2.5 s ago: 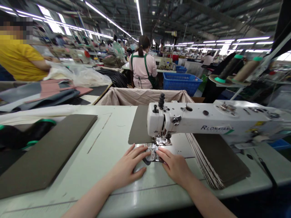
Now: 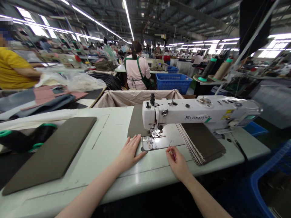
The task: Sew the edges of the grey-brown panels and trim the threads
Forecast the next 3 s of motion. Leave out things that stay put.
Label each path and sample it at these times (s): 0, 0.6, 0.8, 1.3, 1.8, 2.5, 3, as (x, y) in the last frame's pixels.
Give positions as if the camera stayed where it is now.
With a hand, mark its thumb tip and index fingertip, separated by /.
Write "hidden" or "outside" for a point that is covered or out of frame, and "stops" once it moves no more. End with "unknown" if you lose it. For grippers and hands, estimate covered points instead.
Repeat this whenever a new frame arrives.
grey-brown panel: (136, 123) (129, 158) (130, 160) (139, 170) (143, 164) stops
thread snips: (173, 154) (171, 156) (168, 159) (159, 179) (182, 200) (183, 186) (187, 185)
left hand: (144, 152)/(141, 136) (130, 198)/(138, 174) (129, 202)/(139, 178) (114, 202)/(122, 200) (97, 198)/(107, 188) (129, 196)/(134, 173) (127, 195)/(127, 169)
right hand: (168, 154)/(168, 154) (167, 158)/(166, 157) (164, 160)/(162, 158) (154, 180)/(148, 177) (174, 199)/(172, 199) (182, 190)/(183, 192) (183, 187)/(183, 176)

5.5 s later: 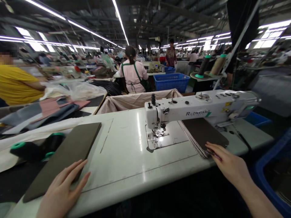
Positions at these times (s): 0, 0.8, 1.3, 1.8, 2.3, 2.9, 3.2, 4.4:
grey-brown panel: (204, 131) (163, 171) (150, 173) (151, 168) (151, 167) (151, 167) (150, 168) (144, 146)
thread snips: (214, 154) (179, 149) (162, 147) stops

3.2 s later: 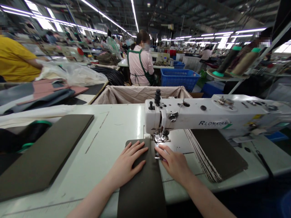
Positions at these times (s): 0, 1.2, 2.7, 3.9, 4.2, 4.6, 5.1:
grey-brown panel: (142, 185) (140, 153) (137, 122) hidden hidden hidden (134, 192)
thread snips: (160, 158) (160, 158) (160, 157) hidden hidden hidden outside
right hand: (164, 159)/(156, 148) (164, 159)/(156, 149) (166, 160)/(156, 148) (162, 158)/(161, 150) (161, 156)/(160, 149) (179, 193)/(176, 184) outside

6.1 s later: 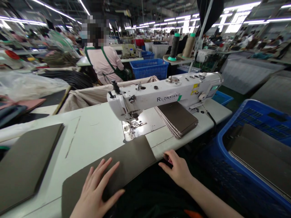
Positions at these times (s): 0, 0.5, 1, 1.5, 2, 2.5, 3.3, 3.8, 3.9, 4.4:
grey-brown panel: (114, 170) (113, 182) (113, 194) (0, 156) (7, 161) (16, 166) stops
grey-brown panel: (178, 117) (178, 117) (178, 117) (178, 117) (178, 116) (171, 122) (120, 169) (127, 162) stops
thread snips: (167, 158) (157, 149) (153, 145) (145, 191) (178, 134) (167, 149) (131, 139) (135, 138) stops
left hand: (119, 187)/(118, 165) outside/(45, 211) (18, 209)/(35, 204) outside unknown
right hand: (161, 164)/(163, 158) (150, 150)/(152, 156) (146, 150)/(150, 154) (143, 195)/(142, 196) (172, 137)/(172, 128) (168, 150)/(162, 146) (134, 137)/(126, 132) (139, 137)/(130, 131) stops

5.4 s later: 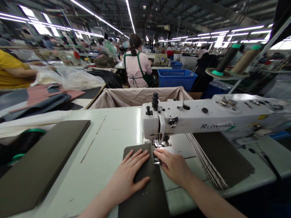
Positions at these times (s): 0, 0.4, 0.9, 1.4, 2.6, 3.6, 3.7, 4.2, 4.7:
grey-brown panel: (143, 190) (143, 190) (142, 192) (139, 176) (137, 142) (135, 128) stops
left hand: (147, 177)/(151, 156) (147, 177)/(151, 156) (146, 174)/(150, 156) (145, 174)/(151, 158) (145, 172)/(151, 157) (145, 170)/(149, 152) stops

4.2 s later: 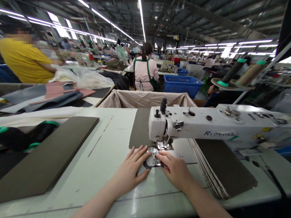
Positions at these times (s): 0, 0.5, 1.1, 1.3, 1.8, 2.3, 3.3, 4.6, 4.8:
grey-brown panel: (141, 128) (141, 128) (120, 178) (107, 192) (129, 211) (131, 210) (132, 212) (134, 207) (134, 207)
thread snips: (161, 165) (163, 166) (164, 166) (185, 185) outside outside outside (190, 217) outside
left hand: (148, 170)/(152, 153) (147, 169)/(152, 152) (132, 162)/(131, 150) (114, 187)/(123, 168) (166, 216)/(171, 195) (179, 217)/(178, 217) outside (181, 214)/(182, 212) (183, 214)/(182, 213)
right hand: (167, 167)/(157, 156) (166, 167)/(157, 156) (167, 168)/(160, 159) (181, 185)/(179, 184) outside outside outside outside outside

